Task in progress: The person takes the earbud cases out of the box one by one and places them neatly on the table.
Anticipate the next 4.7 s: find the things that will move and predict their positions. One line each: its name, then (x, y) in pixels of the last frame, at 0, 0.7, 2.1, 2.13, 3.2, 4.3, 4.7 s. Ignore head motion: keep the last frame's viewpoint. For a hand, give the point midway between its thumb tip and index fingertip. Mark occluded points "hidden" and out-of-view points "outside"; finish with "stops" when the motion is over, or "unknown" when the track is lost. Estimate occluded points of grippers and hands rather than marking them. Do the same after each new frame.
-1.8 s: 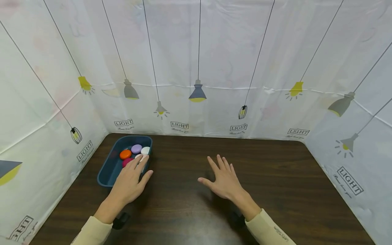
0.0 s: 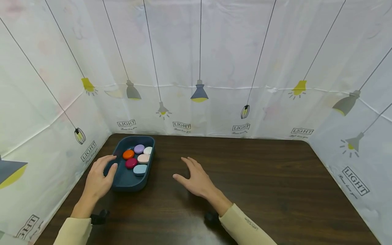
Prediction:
left hand: (123, 160) (117, 162) (116, 166) (116, 166) (117, 166) (118, 166) (120, 166)
right hand: (183, 165) (175, 165) (160, 167) (160, 167) (147, 169) (148, 170) (151, 171)

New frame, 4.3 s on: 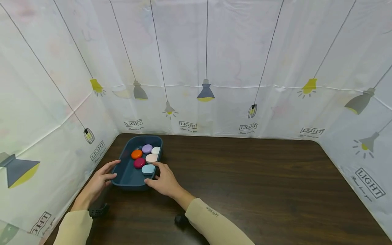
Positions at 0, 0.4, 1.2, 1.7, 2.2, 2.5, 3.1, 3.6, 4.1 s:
dark blue plastic box: (138, 163) (141, 163) (147, 164) (152, 164) (156, 164) (158, 164) (164, 164) (167, 165) (172, 166)
light blue earbud case: (148, 169) (151, 170) (159, 170) (163, 170) (167, 171) (170, 171) (175, 171) (178, 172) (183, 173)
pale pink earbud case: (152, 159) (155, 158) (161, 159) (165, 159) (169, 159) (171, 160) (176, 160) (180, 161) (184, 161)
left hand: (125, 165) (128, 166) (135, 165) (139, 165) (143, 166) (146, 166) (151, 166) (155, 167) (160, 168)
right hand: (155, 170) (158, 170) (166, 170) (170, 171) (175, 171) (177, 171) (183, 172) (187, 172) (192, 173)

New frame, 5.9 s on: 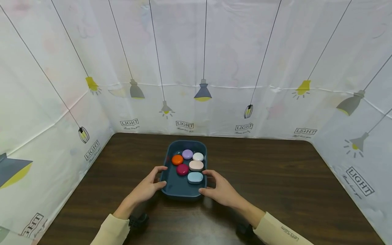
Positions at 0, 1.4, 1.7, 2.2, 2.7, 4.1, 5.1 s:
right hand: (206, 179) (202, 172) (197, 171) (194, 173) (191, 177) stops

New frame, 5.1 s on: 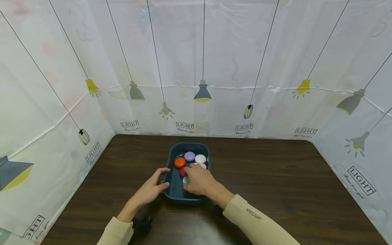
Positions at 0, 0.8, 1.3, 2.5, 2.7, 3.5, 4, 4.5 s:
light blue earbud case: (189, 180) (193, 174) (201, 166) (215, 151) (217, 150) (219, 155) (219, 159) (220, 159)
right hand: (189, 179) (194, 173) (200, 166) (215, 150) (217, 149) (220, 154) stops

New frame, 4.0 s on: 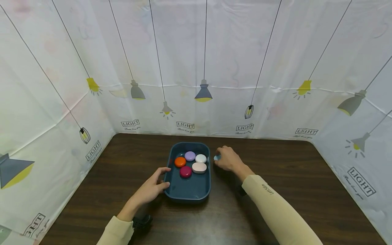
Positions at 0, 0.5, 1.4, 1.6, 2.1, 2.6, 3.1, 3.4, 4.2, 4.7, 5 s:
right hand: (220, 157) (220, 156) (218, 152) (216, 152) (213, 152) (207, 154) (201, 159) (199, 161) (197, 165) stops

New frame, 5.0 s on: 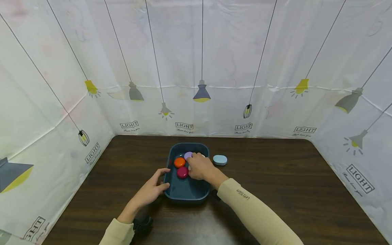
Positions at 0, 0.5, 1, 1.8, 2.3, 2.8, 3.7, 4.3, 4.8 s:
pale pink earbud case: hidden (190, 167) (191, 164) (199, 159) (208, 156) (216, 152) (229, 153) (232, 157) (232, 159)
right hand: (194, 166) (194, 167) (193, 164) (201, 158) (210, 155) (217, 152) (230, 152) (234, 156) (234, 158)

